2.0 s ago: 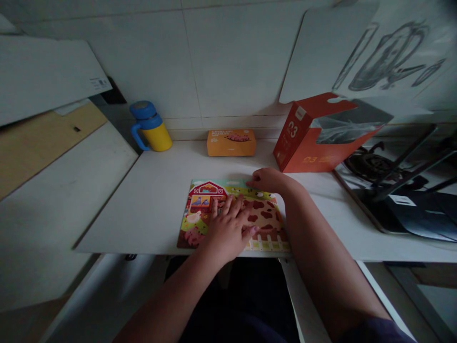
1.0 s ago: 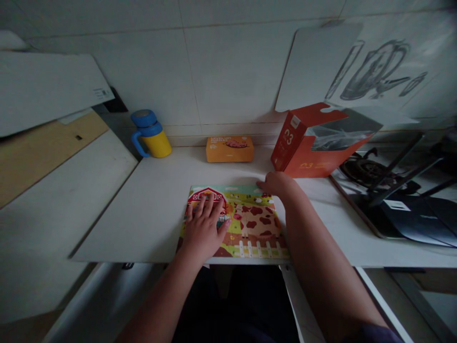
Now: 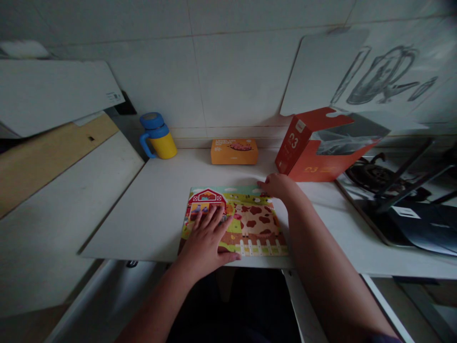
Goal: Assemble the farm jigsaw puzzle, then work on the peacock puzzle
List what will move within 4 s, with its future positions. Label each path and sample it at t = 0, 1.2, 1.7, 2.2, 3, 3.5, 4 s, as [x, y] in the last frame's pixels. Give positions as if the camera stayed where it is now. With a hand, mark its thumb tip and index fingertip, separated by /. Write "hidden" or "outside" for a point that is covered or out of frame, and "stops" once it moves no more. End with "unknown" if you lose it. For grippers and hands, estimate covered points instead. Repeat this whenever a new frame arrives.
assembled farm jigsaw puzzle: [233, 219] [226, 203] [227, 204] [222, 196] [206, 165] stops
small orange puzzle box: [234, 152] [229, 152] [225, 154] [223, 117] [229, 113] [215, 145] [210, 141]
left hand: [238, 259]/[233, 217] [229, 231]/[225, 205] [232, 239]/[226, 205] [226, 224]/[223, 199] [204, 180]/[204, 170] [205, 179]/[205, 173] [206, 181]/[208, 180]
right hand: [258, 183]/[266, 189] [251, 149]/[253, 154] [243, 149]/[248, 153] [253, 120]/[254, 126] [264, 110]/[263, 113] [238, 141]/[239, 145] [241, 153]/[243, 148]

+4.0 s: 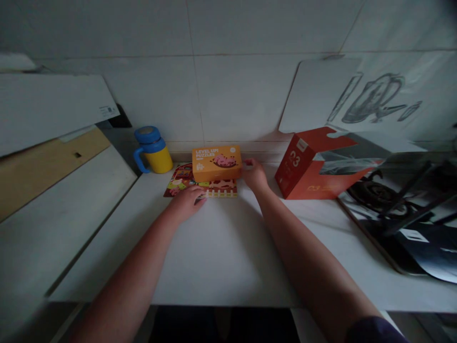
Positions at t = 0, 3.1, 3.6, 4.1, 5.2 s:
clear plastic bag: [348, 167] [201, 180] [221, 195] [220, 199] [229, 211]
stack of peacock puzzle pieces: hidden [194, 201] [205, 200] [201, 199] [208, 206]
left hand: [205, 199]/[207, 197] [195, 180]/[214, 180] [199, 182]/[209, 186] [196, 180]/[205, 185] [203, 185]/[210, 182]
right hand: [242, 169]/[244, 163] [226, 160]/[226, 168] [244, 185]/[237, 186] [224, 193]/[229, 190] [225, 209]/[212, 200]

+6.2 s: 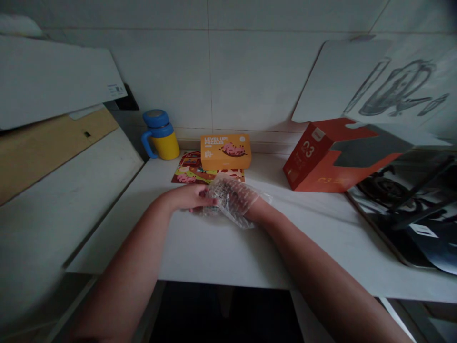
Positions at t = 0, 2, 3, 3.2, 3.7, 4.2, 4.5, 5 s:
clear plastic bag: [233, 199] [241, 200] [246, 193] [236, 184] [231, 161] [268, 134] [270, 156] [270, 156]
stack of peacock puzzle pieces: [224, 198] [232, 198] [243, 190] [245, 188] [270, 232] [255, 223] [256, 209] [270, 170]
left hand: [215, 202]/[211, 200] [225, 203]/[217, 198] [222, 184]/[215, 182] [209, 171]/[203, 170] [199, 158]/[189, 158] [256, 139]/[247, 141] [257, 155]/[249, 155] [228, 172]/[223, 176]
right hand: [228, 197]/[222, 179] [223, 209]/[223, 181] unknown

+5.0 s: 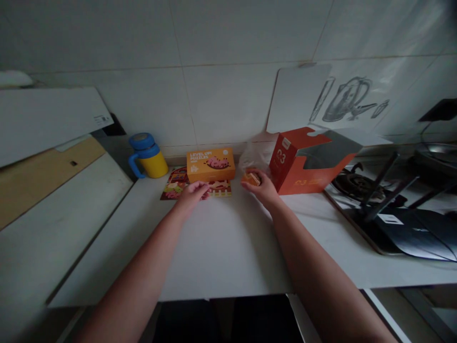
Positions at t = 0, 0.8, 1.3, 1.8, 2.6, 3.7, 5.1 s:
stack of peacock puzzle pieces: [251, 179] [225, 195] [215, 205] [215, 206] [218, 204] [217, 200] [218, 200]
left hand: [212, 185]/[209, 189] [225, 196]/[224, 187] [209, 182]/[225, 191] [206, 181]/[224, 190] [218, 189]/[222, 189] [226, 214]/[223, 189] [228, 214]/[224, 188]
right hand: [243, 184]/[249, 173] [220, 209]/[222, 182] [210, 227]/[210, 187] [214, 220]/[210, 191] [214, 213]/[212, 187] [220, 209]/[216, 189] [224, 199]/[223, 192]

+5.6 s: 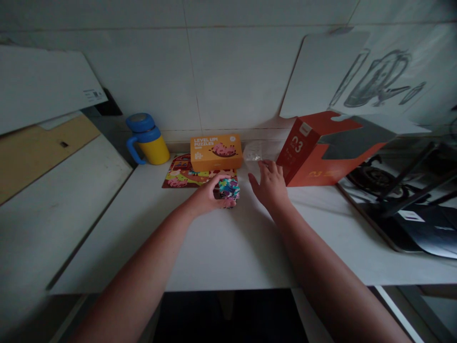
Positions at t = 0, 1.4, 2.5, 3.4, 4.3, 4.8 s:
left hand: [235, 205]/[231, 179] [236, 204]/[231, 179] [233, 200]/[230, 182] [232, 200]/[230, 181] [229, 198]/[228, 183] [227, 194]/[226, 180]
right hand: [251, 174]/[256, 162] [246, 176]/[249, 160] [234, 191]/[234, 180] [232, 196]/[232, 181] [232, 201]/[229, 180] [234, 197]/[230, 178]

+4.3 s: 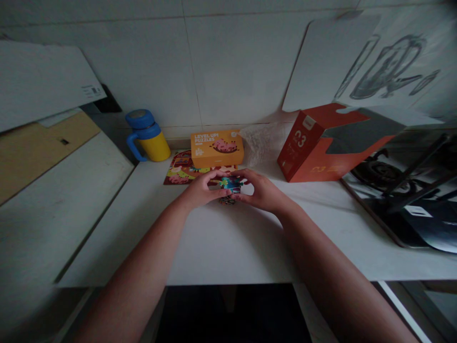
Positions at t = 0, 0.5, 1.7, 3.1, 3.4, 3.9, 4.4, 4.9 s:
dark blue and green puzzle piece: [226, 182] [225, 179] [216, 176] [245, 218] [242, 217] [245, 223] [245, 224] [254, 228]
teal puzzle piece: [237, 182] [236, 179] [240, 175] [259, 193] [259, 194] [259, 189] [257, 188] [251, 191]
left hand: [230, 194]/[229, 179] [228, 190]/[227, 176] [215, 184]/[214, 172] [244, 235]/[241, 214] [244, 233]/[236, 211] [250, 250]/[239, 220] [244, 240]/[236, 223] [250, 235]/[242, 229]
right hand: [233, 198]/[230, 176] [235, 193]/[231, 174] [247, 185]/[245, 171] [259, 199]/[261, 191] [261, 195]/[256, 188] [261, 197]/[250, 188] [265, 195]/[262, 192] [260, 201]/[264, 198]

